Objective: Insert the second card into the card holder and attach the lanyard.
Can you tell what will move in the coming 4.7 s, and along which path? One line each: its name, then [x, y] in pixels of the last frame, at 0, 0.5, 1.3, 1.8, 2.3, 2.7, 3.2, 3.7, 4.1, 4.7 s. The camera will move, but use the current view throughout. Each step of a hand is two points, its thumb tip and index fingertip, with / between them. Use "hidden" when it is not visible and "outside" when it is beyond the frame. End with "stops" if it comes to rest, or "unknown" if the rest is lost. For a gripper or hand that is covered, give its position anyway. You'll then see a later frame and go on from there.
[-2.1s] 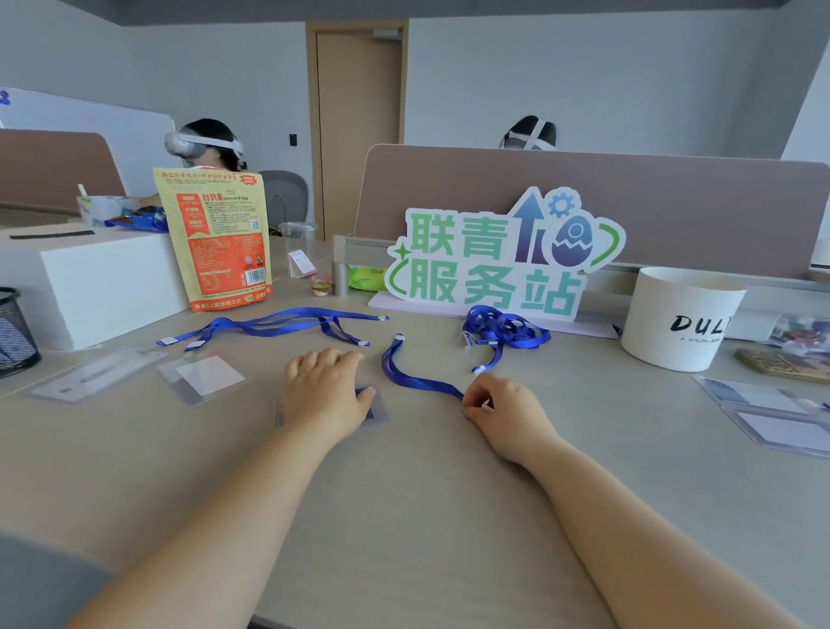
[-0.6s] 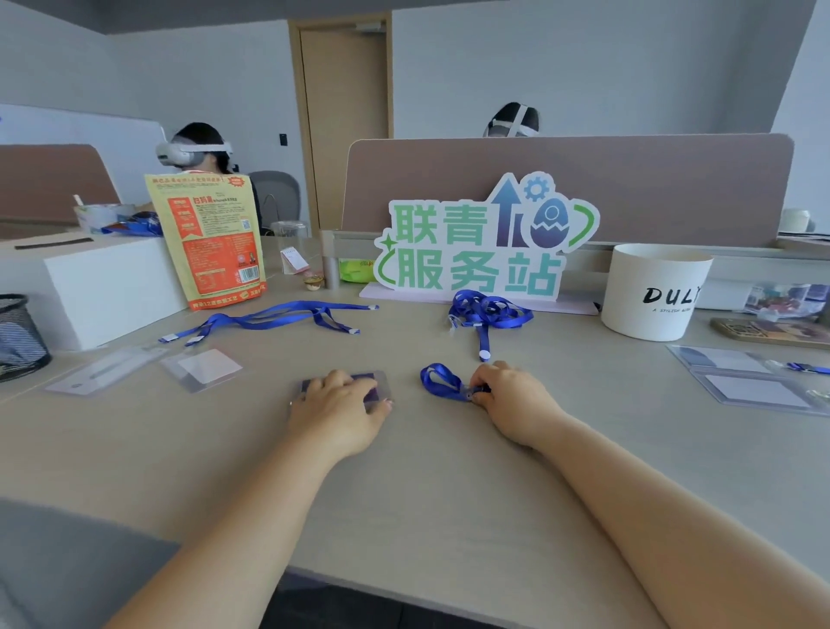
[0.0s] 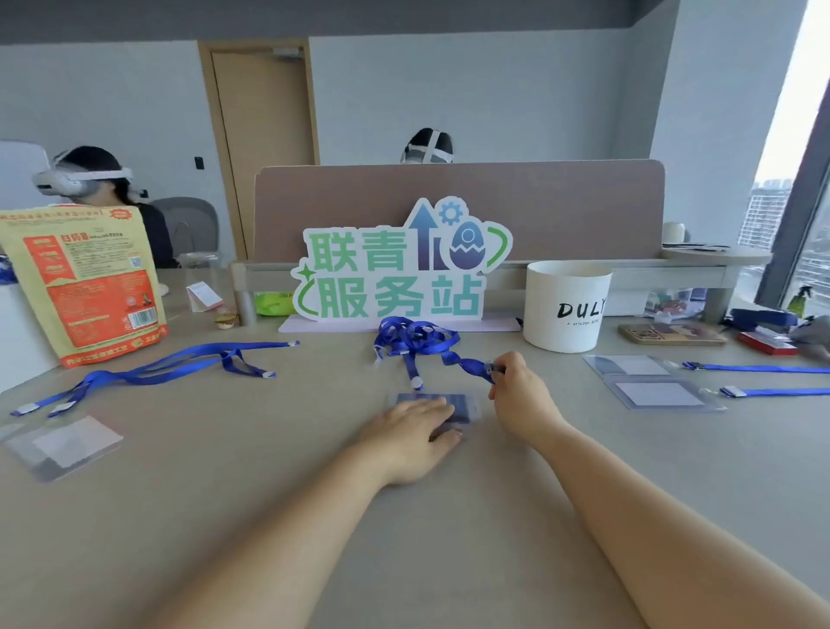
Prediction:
clear card holder with dark blue card: [434, 407] [494, 334] [488, 358] [366, 395] [342, 380] stops
blue lanyard: [476, 368] [533, 260] hidden hidden hidden hidden hidden hidden hidden hidden
blue lanyard with clear tab: [403, 335] [403, 335] [403, 335] [403, 335] [403, 335] [404, 339] [412, 349] [383, 345] stops
blue lanyard with clear tab: [425, 340] [425, 340] [425, 340] [425, 340] [425, 340] [425, 340] [472, 343] [462, 341] stops
left hand: [458, 429]/[450, 407] [513, 378]/[500, 359] [487, 402]/[487, 382] [369, 401]/[365, 415] [389, 354]/[370, 357] [358, 351]/[364, 356] [326, 382]/[333, 387] [283, 353]/[290, 354] [334, 366]/[339, 365] [295, 338]/[299, 339]
right hand: [504, 378]/[496, 373] [567, 254]/[553, 250] [502, 345]/[487, 333] [430, 378]/[405, 379] [423, 361]/[405, 354] [402, 363]/[398, 345] [425, 353]/[431, 355] [413, 369]/[417, 356] [384, 356]/[375, 327] [419, 365]/[444, 355]

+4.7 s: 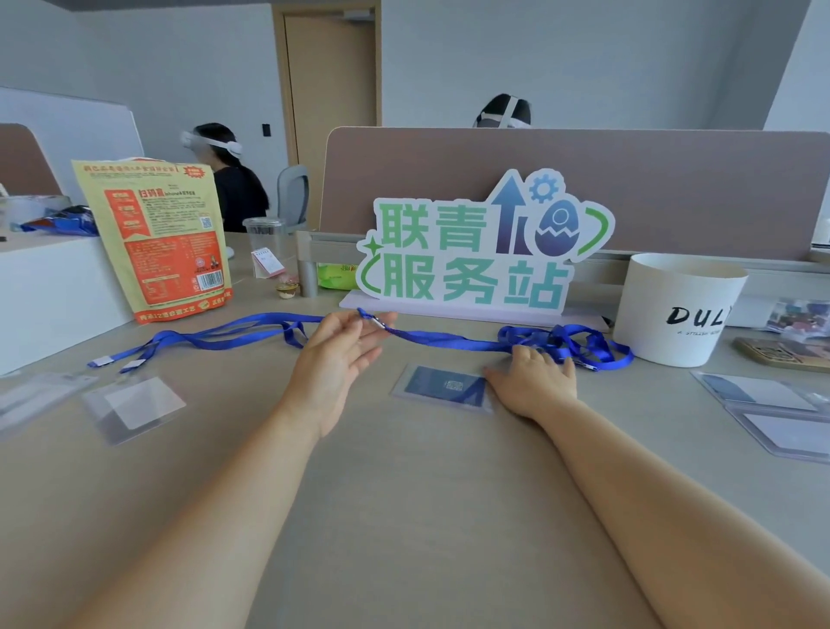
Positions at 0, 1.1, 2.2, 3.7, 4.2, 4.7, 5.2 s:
clear card holder with dark blue card: [444, 386] [444, 386] [473, 394] [442, 392] [444, 400] [458, 395] [470, 400]
blue lanyard with clear tab: [447, 341] [474, 361] [530, 404] [498, 428] stops
left hand: [360, 320]/[366, 323] [432, 356]/[443, 357] [452, 388]/[440, 384] [447, 379]/[426, 358] [449, 385]/[439, 366] [469, 383]/[481, 373] [466, 391]/[484, 373]
right hand: [489, 361]/[517, 352] [481, 346]/[462, 333] [592, 342]/[581, 342] [491, 387]/[493, 401] [489, 386]/[487, 403] [497, 373]/[489, 390] [496, 361]/[494, 391]

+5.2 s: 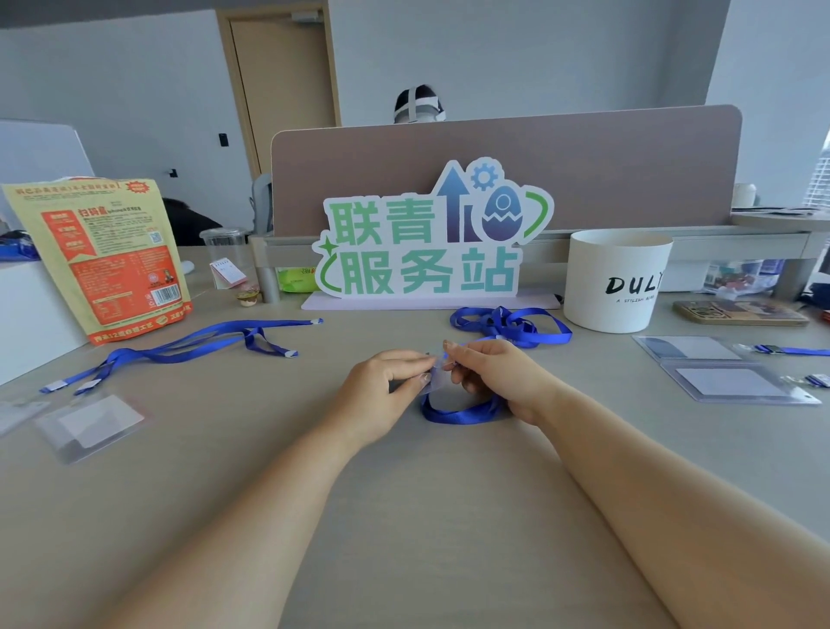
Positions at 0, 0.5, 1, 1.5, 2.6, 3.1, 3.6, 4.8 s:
clear card holder with dark blue card: [415, 380] [413, 378] [401, 368] [405, 366] [284, 405] stops
blue lanyard with clear tab: [460, 411] [453, 411] [445, 411] [444, 410] [442, 410] [470, 421] [536, 420] [529, 435]
left hand: [418, 375]/[434, 355] [423, 370]/[430, 364] [408, 366]/[421, 353] [419, 363]/[418, 362] [421, 417]/[413, 385] [442, 436]/[442, 402] [503, 464]/[479, 412] [431, 432]/[419, 379]
right hand: [442, 342]/[443, 371] [449, 351]/[460, 367] [434, 356]/[433, 371] [431, 351]/[427, 371] [465, 398]/[471, 411] [494, 408]/[487, 402] [620, 412]/[605, 410] [580, 443]/[593, 383]

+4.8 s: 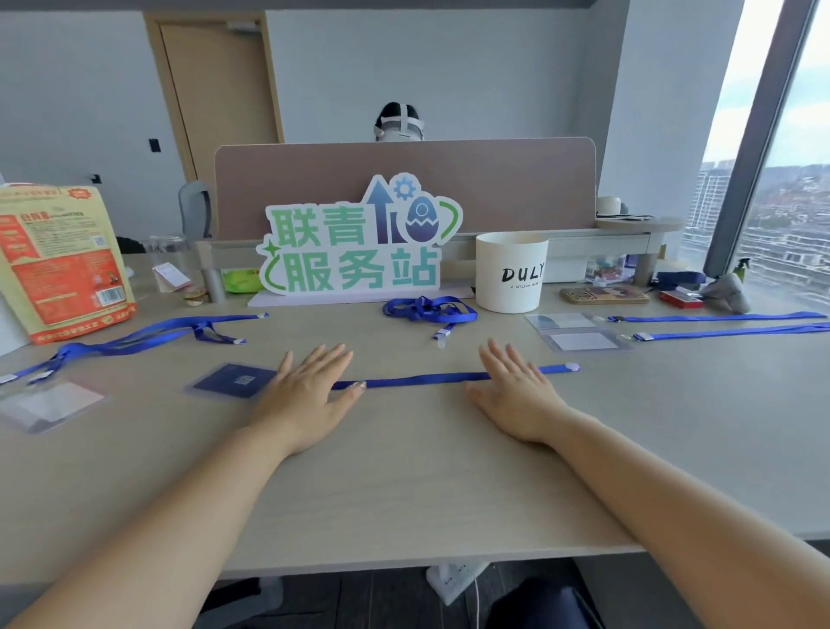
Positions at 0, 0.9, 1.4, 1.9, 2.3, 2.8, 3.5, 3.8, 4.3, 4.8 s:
clear card holder with dark blue card: [235, 381] [359, 393] [495, 384] [562, 384] [592, 375] [590, 366] [583, 361] [594, 363] stops
blue lanyard with clear tab: [428, 379] [546, 377] [674, 374] [732, 375] [744, 362] [750, 360] [730, 349] stops
left hand: [354, 381]/[347, 346] [385, 397]/[393, 390] [561, 399]/[538, 371] [625, 389]/[591, 370] [673, 386]/[640, 379] [674, 380]/[637, 366] [681, 387]/[629, 361] [688, 390]/[632, 361] [680, 382]/[632, 354] [485, 415]/[448, 382]
right hand: [464, 381]/[477, 342] [559, 396]/[557, 359] [732, 387]/[709, 355] [735, 380]/[718, 359] [771, 368]/[752, 350] [787, 359]/[767, 363] [773, 363]/[756, 343] [769, 362]/[751, 340] [772, 361]/[761, 332] [616, 388]/[590, 351]

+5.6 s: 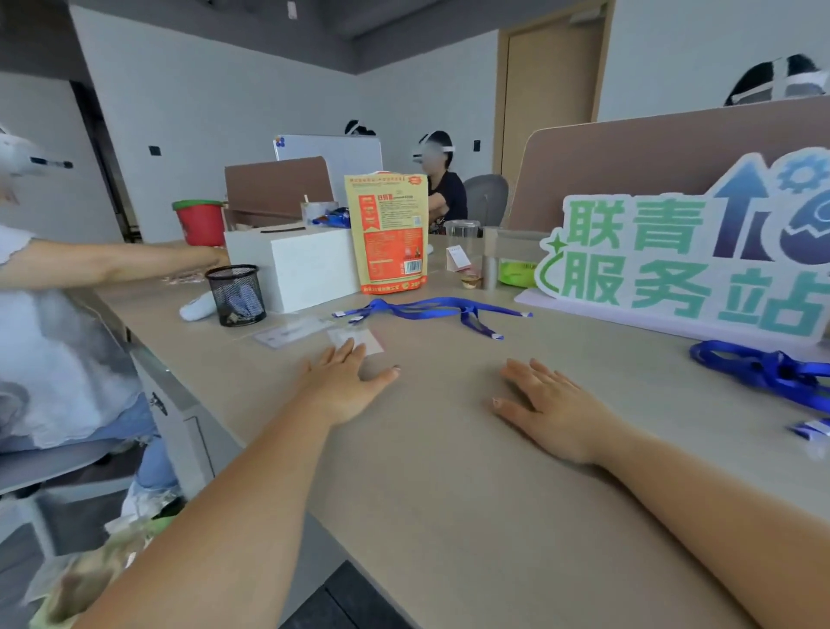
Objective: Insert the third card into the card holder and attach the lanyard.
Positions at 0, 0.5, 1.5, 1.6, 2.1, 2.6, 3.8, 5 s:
clear card holder with white card: [355, 341] [463, 391] [539, 413] [541, 417] [513, 403] [480, 396] [547, 382] [467, 373]
blue lanyard: [434, 313] [434, 313] [580, 367] [582, 371] [582, 369] [582, 369] [588, 368] [609, 411]
left hand: [394, 371]/[362, 343] [436, 414]/[441, 406] [552, 411]/[559, 404] [556, 416]/[561, 411] [570, 404]/[551, 410] [562, 389]/[549, 401] [588, 422]/[571, 352] [616, 406]/[608, 363]
right hand: [495, 399]/[500, 363] [497, 389]/[491, 357] [597, 417]/[578, 410] [596, 419]/[577, 412] [590, 416]/[575, 414] [591, 417]/[573, 417] [602, 396]/[593, 383] [681, 441]/[662, 437]

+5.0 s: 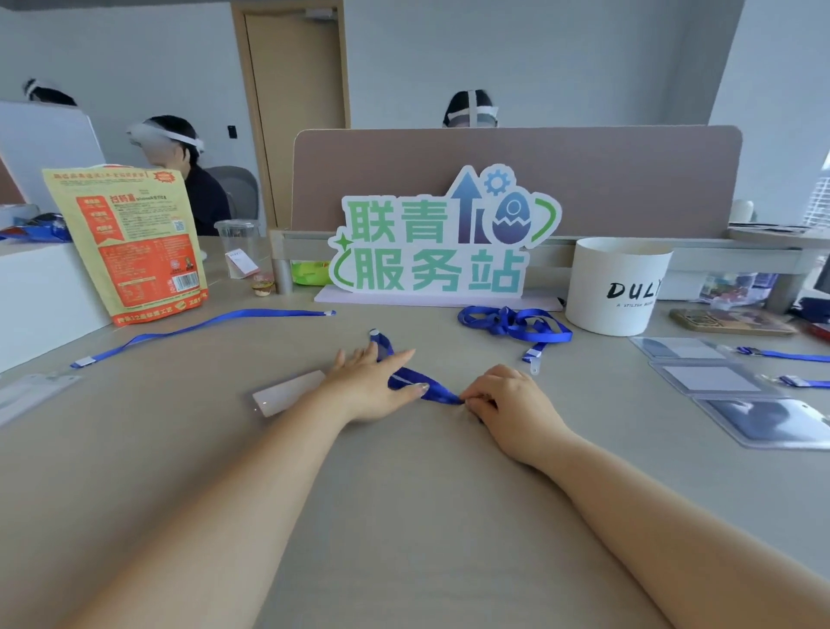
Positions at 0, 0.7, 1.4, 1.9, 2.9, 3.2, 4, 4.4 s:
clear card holder with white card: [288, 393] [288, 393] [431, 391] [504, 348] [523, 340] [501, 363] [474, 400] [475, 403]
blue lanyard: [415, 380] [436, 410] [505, 369] [582, 280] hidden hidden hidden hidden
left hand: [425, 381]/[411, 346] [405, 424]/[424, 394] [441, 408]/[449, 382] [499, 358]/[504, 352] [511, 349]/[518, 347] [487, 370]/[496, 367] [478, 412]/[460, 367] [487, 418]/[464, 370]
right hand: [471, 393]/[459, 394] [442, 416]/[431, 384] [523, 365]/[530, 379] [598, 275]/[598, 289] [629, 242]/[623, 233] [573, 337]/[547, 326] [521, 375]/[517, 374] [522, 370]/[521, 374]

